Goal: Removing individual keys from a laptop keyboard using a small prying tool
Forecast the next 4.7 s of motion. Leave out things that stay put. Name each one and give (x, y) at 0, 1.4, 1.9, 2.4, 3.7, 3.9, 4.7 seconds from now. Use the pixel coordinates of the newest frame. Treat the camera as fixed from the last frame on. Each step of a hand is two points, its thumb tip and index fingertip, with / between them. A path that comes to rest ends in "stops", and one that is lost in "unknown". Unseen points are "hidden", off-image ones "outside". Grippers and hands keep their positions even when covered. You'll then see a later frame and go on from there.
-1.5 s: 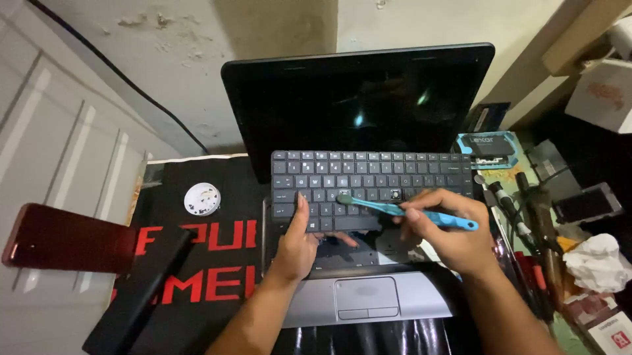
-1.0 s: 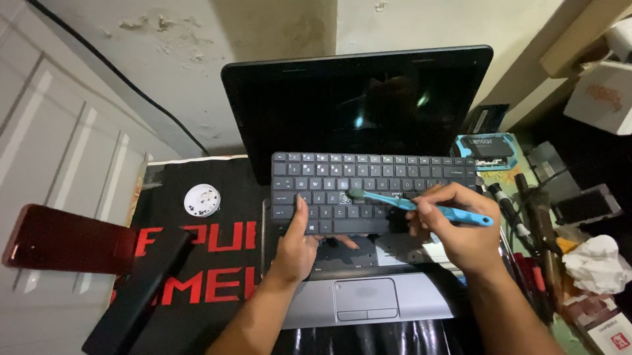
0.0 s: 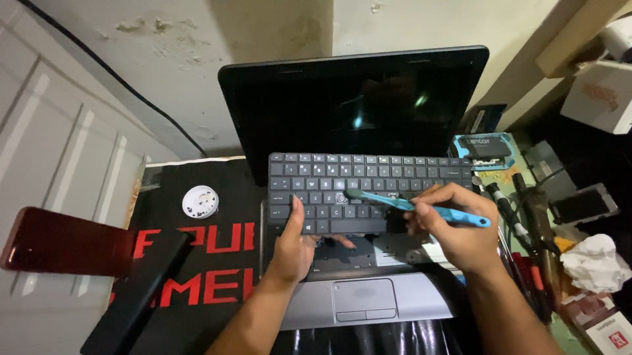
right hand: (413, 206)/(414, 205) (408, 213)/(408, 215) (411, 211)/(415, 215) (425, 206)/(427, 212) (411, 212)/(412, 214) (418, 212)/(422, 215) (414, 205)/(416, 214)

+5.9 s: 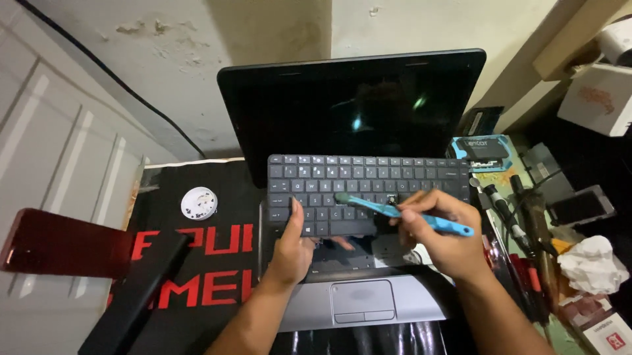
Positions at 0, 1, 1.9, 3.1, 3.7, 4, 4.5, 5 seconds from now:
black laptop keyboard: (367, 195) (366, 193) (357, 184) (348, 191) stops
blue toothbrush: (404, 214) (432, 210) (376, 263) (428, 199) (443, 201) (445, 201) (439, 208) (429, 199)
left hand: (294, 204)/(346, 221) (291, 200)/(341, 212) (281, 198)/(339, 221) (262, 197)/(272, 174) (264, 196)/(275, 171) (262, 196)/(277, 170) (260, 196)/(279, 173) (262, 193)/(296, 174)
right hand: (403, 211)/(406, 218) (429, 201)/(432, 209) (381, 267)/(364, 267) (427, 199)/(422, 196) (444, 197)/(437, 199) (446, 195)/(438, 198) (440, 199)/(432, 208) (432, 192)/(425, 199)

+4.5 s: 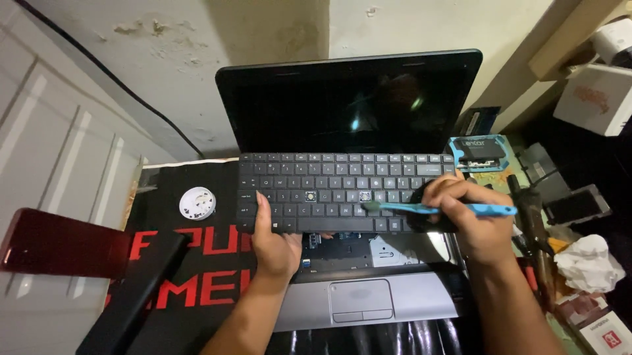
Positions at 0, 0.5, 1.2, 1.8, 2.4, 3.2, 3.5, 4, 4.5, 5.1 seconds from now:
blue toothbrush: (439, 209) (429, 200) (441, 207) (440, 207) (442, 205) (431, 203) (433, 201) (433, 196) (437, 205) (440, 203)
left hand: (260, 197)/(278, 175) (262, 195)/(296, 175) (261, 196)/(279, 171) (261, 197)/(270, 174) (260, 194)/(282, 172) (260, 195)/(280, 171) (259, 198)/(267, 173) (259, 196)/(274, 171) (256, 192)/(285, 171) (258, 195)/(276, 169)
right hand: (440, 200)/(432, 210) (432, 194)/(425, 200) (443, 194)/(437, 210) (442, 192)/(437, 209) (445, 193)/(437, 208) (433, 192)/(424, 202) (435, 193)/(425, 199) (436, 188)/(426, 200) (437, 191)/(432, 205) (446, 184)/(435, 202)

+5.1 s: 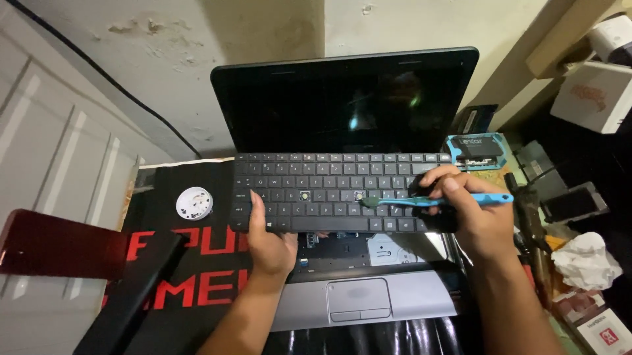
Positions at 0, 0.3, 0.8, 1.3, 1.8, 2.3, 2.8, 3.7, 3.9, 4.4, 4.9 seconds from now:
black laptop keyboard: (343, 192) (345, 193) (347, 194) (346, 208) (343, 192) (336, 185) (338, 186) (355, 201) stops
blue toothbrush: (437, 201) (437, 201) (435, 199) (439, 207) (417, 249) (361, 254) (361, 261) (358, 255) stops
left hand: (255, 195)/(274, 168) (258, 198)/(264, 174) (258, 199)/(264, 175) (291, 219)/(260, 199) (253, 200)/(252, 177) (254, 199)/(256, 171) (259, 202)/(258, 176) (293, 228)/(285, 204) (290, 219)/(312, 226) (296, 225)/(294, 202) (292, 233)/(282, 207)
right hand: (443, 183)/(433, 201) (444, 180)/(431, 198) (442, 180)/(427, 198) (440, 181)/(432, 208) (426, 240)/(407, 257) (368, 263)/(353, 253) (369, 267)/(352, 257) (381, 207)/(388, 201) (383, 205)/(388, 199) (389, 205)/(389, 204) (385, 207)/(382, 203)

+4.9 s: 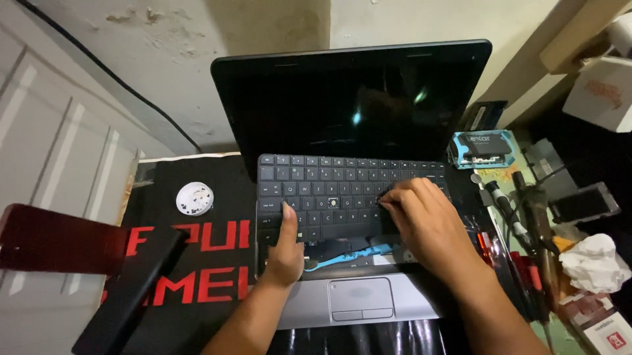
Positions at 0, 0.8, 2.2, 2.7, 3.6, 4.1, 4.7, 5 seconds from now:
black laptop keyboard: (354, 199) (352, 200) (353, 201) (351, 199) (360, 203) (378, 207) (375, 209) (371, 205)
left hand: (293, 229)/(282, 203) (292, 225)/(289, 199) (290, 215)/(310, 195) (288, 222)/(293, 201) (295, 219)/(310, 210) (320, 224)/(323, 203) (321, 221)/(329, 206) (316, 218)/(320, 196)
right hand: (388, 205)/(386, 201) (385, 204)/(387, 200) (387, 205)/(387, 205) (386, 202)/(387, 199) (384, 202)/(385, 202) (363, 209)/(361, 209) (363, 215)/(364, 214) (373, 212)/(373, 215)

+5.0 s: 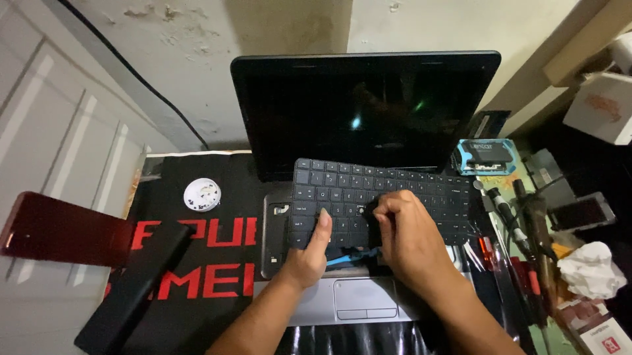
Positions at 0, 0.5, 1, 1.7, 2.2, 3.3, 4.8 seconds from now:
black laptop keyboard: (380, 206) (382, 208) (383, 206) (386, 210) (381, 208) (377, 204) (328, 178)
left hand: (326, 217)/(329, 196) (329, 218)/(340, 202) (326, 218)/(334, 205) (336, 226)/(343, 221) (327, 218)/(343, 217) (319, 214)/(332, 195) (246, 197)/(251, 174)
right hand: (383, 213)/(382, 216) (369, 214)/(374, 208) (383, 213)/(380, 213) (374, 213)/(376, 212) (370, 214)/(376, 208) (365, 232)/(368, 231) (346, 266)/(344, 244)

